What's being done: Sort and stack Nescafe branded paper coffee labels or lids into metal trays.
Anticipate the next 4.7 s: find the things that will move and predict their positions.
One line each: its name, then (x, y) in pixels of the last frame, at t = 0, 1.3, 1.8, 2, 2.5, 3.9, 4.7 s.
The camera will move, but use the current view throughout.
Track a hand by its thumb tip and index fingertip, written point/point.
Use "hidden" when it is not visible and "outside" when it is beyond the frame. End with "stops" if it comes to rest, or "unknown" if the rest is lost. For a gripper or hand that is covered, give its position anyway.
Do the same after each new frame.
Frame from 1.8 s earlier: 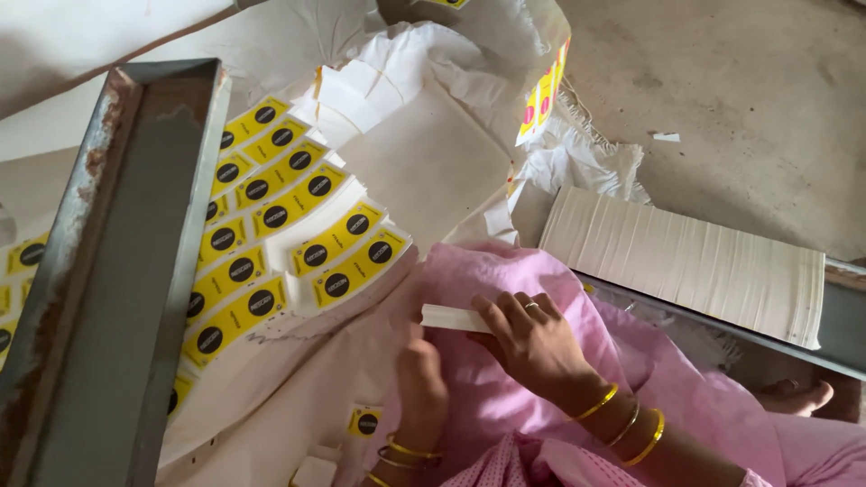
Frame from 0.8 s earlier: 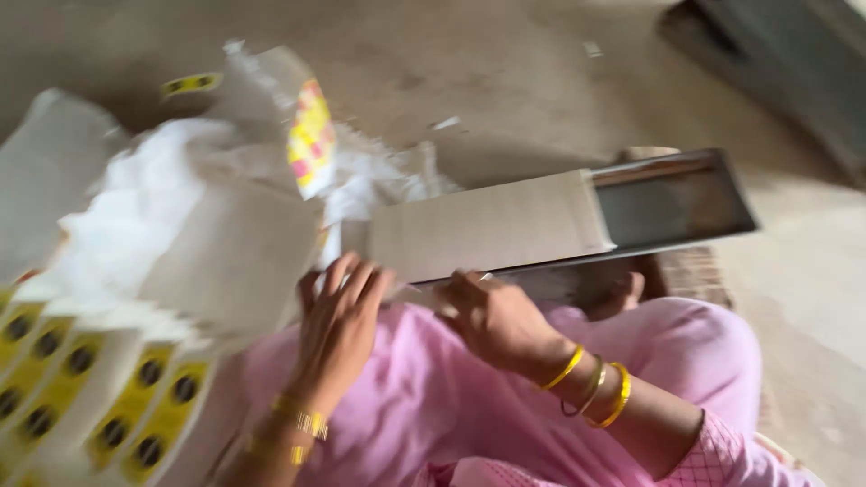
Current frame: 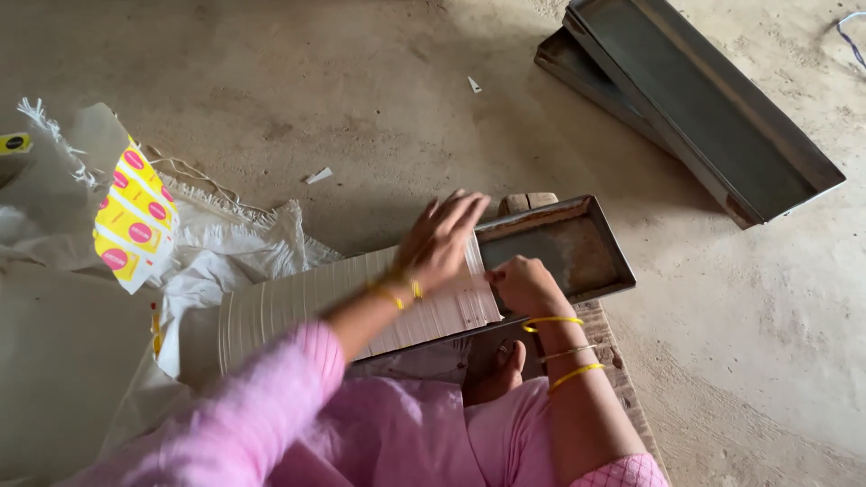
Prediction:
bundle of yellow Nescafe labels: (482, 275) (480, 292) (488, 301) stops
left hand: (468, 235)/(498, 215) (504, 341)/(478, 283) (506, 345)/(484, 278) (313, 398)/(302, 369) outside outside outside
right hand: (488, 274)/(491, 276) (489, 294)/(480, 254) (502, 286)/(482, 245) (502, 274)/(492, 246) unknown

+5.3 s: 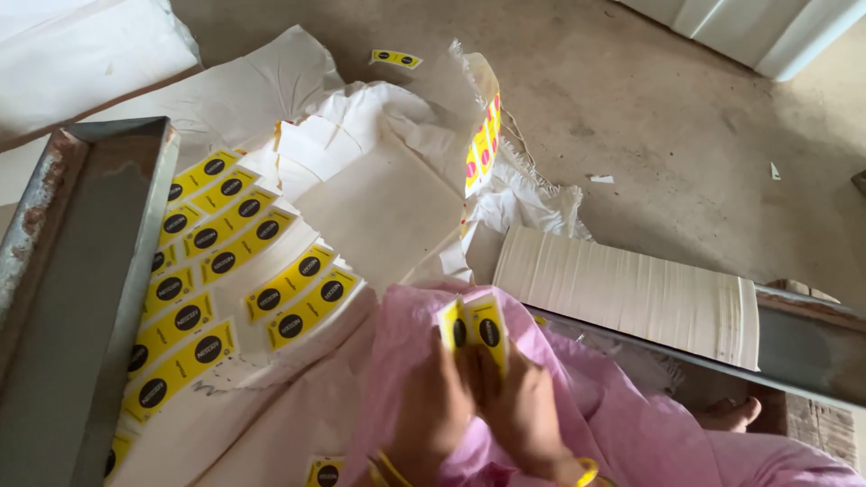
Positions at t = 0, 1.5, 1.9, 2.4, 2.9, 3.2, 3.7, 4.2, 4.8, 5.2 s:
bundle of yellow Nescafe labels: (474, 338) (424, 360) (431, 358) (607, 314) (770, 304) (750, 294) (756, 298) (762, 315) stops
left hand: (473, 353)/(461, 338) (351, 382)/(350, 333) (413, 375)/(416, 335) (533, 301)/(546, 291) (745, 269)/(745, 279) (721, 263)/(717, 277) (715, 260)/(747, 242) (730, 345)/(731, 279) (682, 307)/(666, 255) (358, 300)/(336, 271)
right hand: (477, 354)/(483, 362) (432, 373)/(438, 342) (446, 373)/(447, 340) (599, 345)/(605, 313) (755, 318)/(764, 326) (708, 320)/(724, 311) (710, 306)/(724, 268) (714, 303)/(714, 272) (748, 305)/(743, 283) (750, 288)/(750, 279)

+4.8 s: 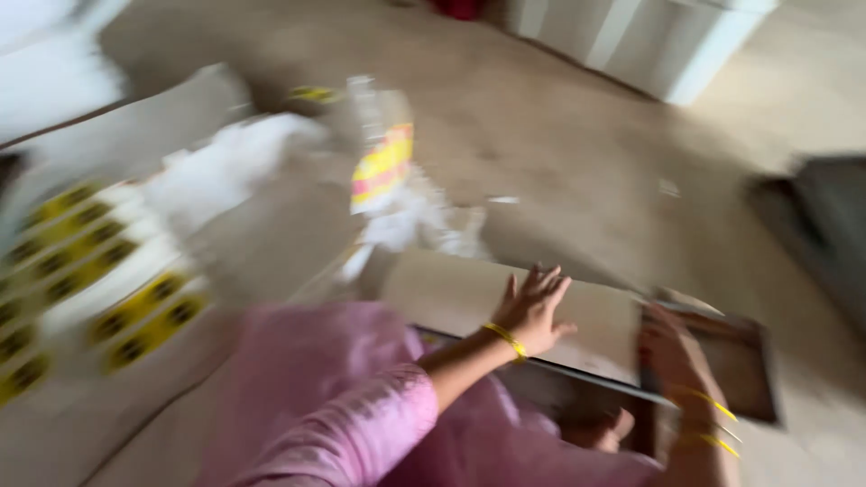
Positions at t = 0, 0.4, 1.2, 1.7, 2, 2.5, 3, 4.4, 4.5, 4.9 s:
bundle of yellow Nescafe labels: hidden (164, 331) (187, 326) (136, 335) (131, 329) (171, 309) (168, 327) (189, 320) stops
left hand: (563, 330)/(551, 279) (223, 330)/(197, 301) (135, 298)/(131, 256) (140, 284)/(149, 246) (119, 277)/(136, 247) (101, 258)/(113, 250) (112, 263)/(121, 253) (89, 300)/(65, 270) stops
right hand: (650, 327)/(647, 305) (651, 309)/(653, 301) (184, 298)/(199, 302) (128, 314)/(137, 303) (118, 306)/(126, 293) (151, 330)/(166, 305) (198, 302)/(202, 293) (174, 262)/(209, 274) (171, 260)/(203, 274) (172, 264)/(201, 279)

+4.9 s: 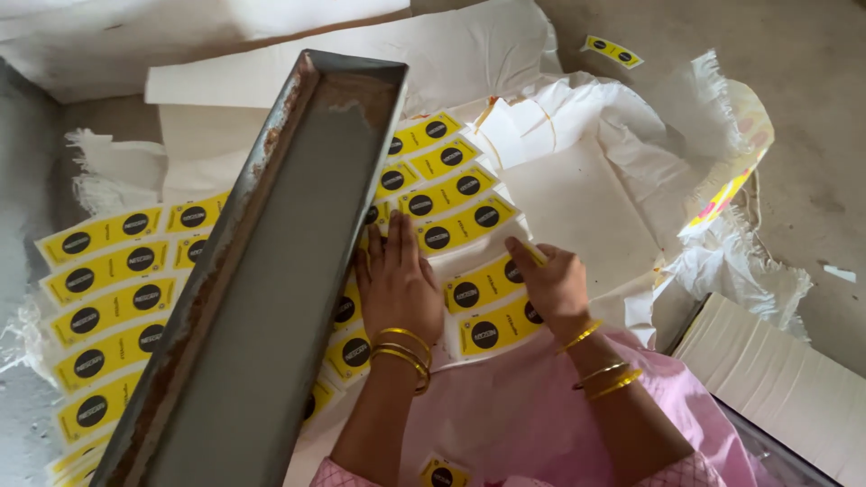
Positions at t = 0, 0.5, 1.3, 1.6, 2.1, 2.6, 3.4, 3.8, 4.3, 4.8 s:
bundle of yellow Nescafe labels: (495, 304) (487, 312) (496, 312) (494, 310) (491, 307) (773, 342) (733, 445) (719, 434) (754, 469) (614, 420)
left hand: (421, 254)/(403, 214) (420, 258)/(401, 218) (419, 255)/(404, 216) (420, 254)/(403, 217) (419, 249)/(403, 216) (406, 252)/(395, 215) (707, 440)/(682, 418) (661, 381)/(673, 389) (701, 442)/(698, 396) (494, 403)/(493, 348)
right hand: (504, 242)/(515, 262) (452, 284)/(488, 300) (516, 249)/(524, 272) (447, 279)/(476, 284) (455, 267)/(482, 278) (844, 296)/(830, 320) (733, 449)/(736, 443) (788, 458)/(752, 439) (735, 463)/(732, 427) (607, 444)/(627, 395)

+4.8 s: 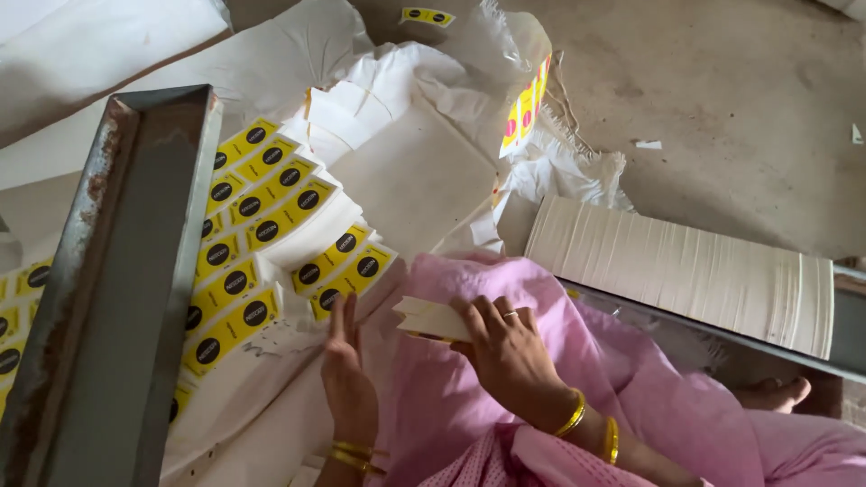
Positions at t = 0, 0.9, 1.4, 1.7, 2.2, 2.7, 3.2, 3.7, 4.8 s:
bundle of yellow Nescafe labels: (447, 323) (456, 329) (476, 332) (463, 328) (531, 304) (848, 301) (786, 295) (777, 294) (777, 294)
left hand: (339, 342)/(344, 298) (444, 302)/(425, 254) (473, 285)/(462, 264) (458, 285)/(455, 266) (505, 288)/(535, 268) outside (777, 246)/(831, 251) (819, 340)/(840, 269) (820, 319)/(830, 256)
right hand: (453, 346)/(460, 302) (462, 354)/(471, 312) (553, 306)/(500, 282) (454, 354)/(478, 291) (550, 333)/(580, 305) (863, 324)/outside (808, 265)/(808, 271) (822, 263)/(807, 261) (808, 255)/(797, 253)

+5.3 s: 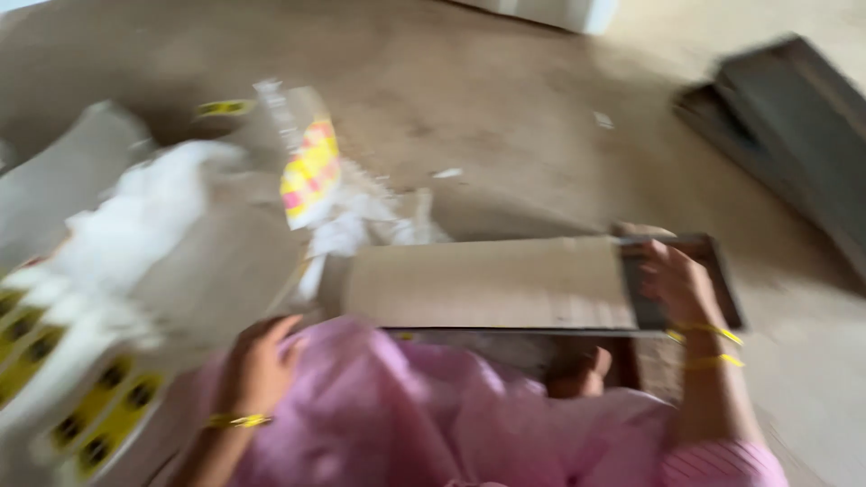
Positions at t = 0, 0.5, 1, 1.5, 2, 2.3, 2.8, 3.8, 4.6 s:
left hand: (308, 342)/(300, 320) (201, 403)/(168, 372) (131, 362)/(81, 338) (125, 338)/(82, 314) (137, 362)/(77, 316) (139, 378)/(69, 312) (138, 345)/(84, 308) outside (105, 205)/(117, 232)
right hand: (662, 245)/(650, 248) (556, 293)/(556, 281) (206, 420)/(191, 402) (217, 415)/(205, 404) (199, 348)/(196, 339) (164, 330)/(161, 323) (178, 337)/(176, 318) (131, 315)/(160, 284) (84, 278)/(143, 258)

